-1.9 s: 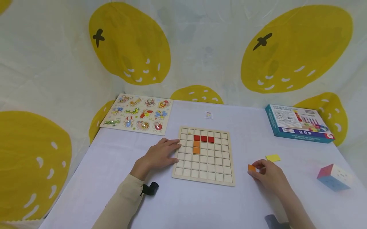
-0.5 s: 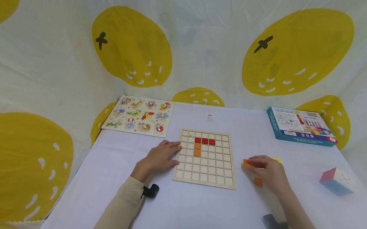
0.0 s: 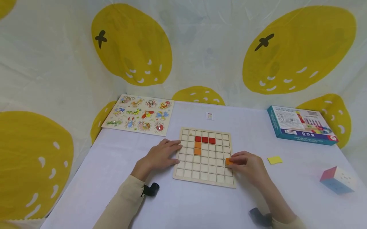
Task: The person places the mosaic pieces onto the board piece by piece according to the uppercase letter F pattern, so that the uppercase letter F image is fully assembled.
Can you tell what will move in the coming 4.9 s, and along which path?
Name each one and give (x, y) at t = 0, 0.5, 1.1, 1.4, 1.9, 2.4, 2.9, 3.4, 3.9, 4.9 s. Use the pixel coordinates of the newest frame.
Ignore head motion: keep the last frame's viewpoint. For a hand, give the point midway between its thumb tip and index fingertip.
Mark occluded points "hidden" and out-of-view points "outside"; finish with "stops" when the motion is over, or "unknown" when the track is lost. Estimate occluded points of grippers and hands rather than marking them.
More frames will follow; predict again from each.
orange mosaic tile: (229, 162) (205, 160) (198, 158) stops
right hand: (233, 164) (209, 163) (203, 161) (203, 162) (202, 162) (202, 162) (204, 164) (230, 164) (258, 178) (261, 184)

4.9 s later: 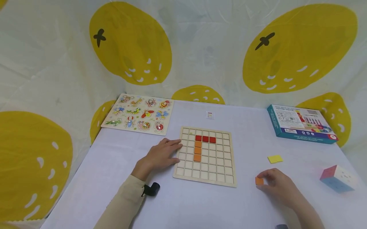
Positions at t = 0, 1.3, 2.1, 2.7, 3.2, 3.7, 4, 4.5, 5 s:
orange mosaic tile: (259, 181) (247, 164) (214, 164) (199, 166) stops
right hand: (262, 183) (252, 168) (218, 167) (203, 170) stops

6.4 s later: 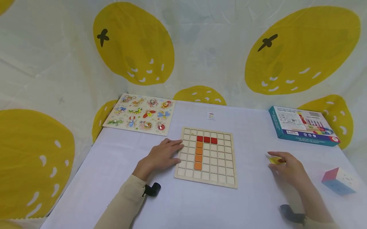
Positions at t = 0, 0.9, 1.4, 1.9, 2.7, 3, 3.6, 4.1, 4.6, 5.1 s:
yellow mosaic tile: (274, 161) (271, 163) (267, 164) (258, 159) (231, 153) (219, 153) (209, 152) stops
right hand: (273, 159) (272, 163) (269, 164) (260, 161) (234, 155) (223, 155) (213, 155) (211, 154) (210, 155) (213, 154)

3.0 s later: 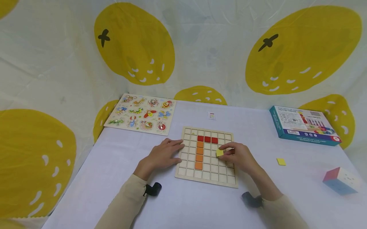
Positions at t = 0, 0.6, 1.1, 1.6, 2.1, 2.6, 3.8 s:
yellow mosaic tile: (220, 153) (210, 152) stops
right hand: (223, 154) (213, 154) (211, 154) (211, 154) (214, 154) (244, 155) (288, 164)

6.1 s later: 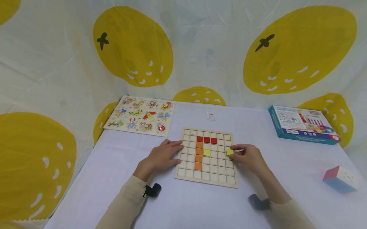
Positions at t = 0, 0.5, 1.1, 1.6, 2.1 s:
yellow mosaic tile: (230, 152) (218, 153) (214, 153) stops
right hand: (234, 154) (221, 154) (218, 155) stops

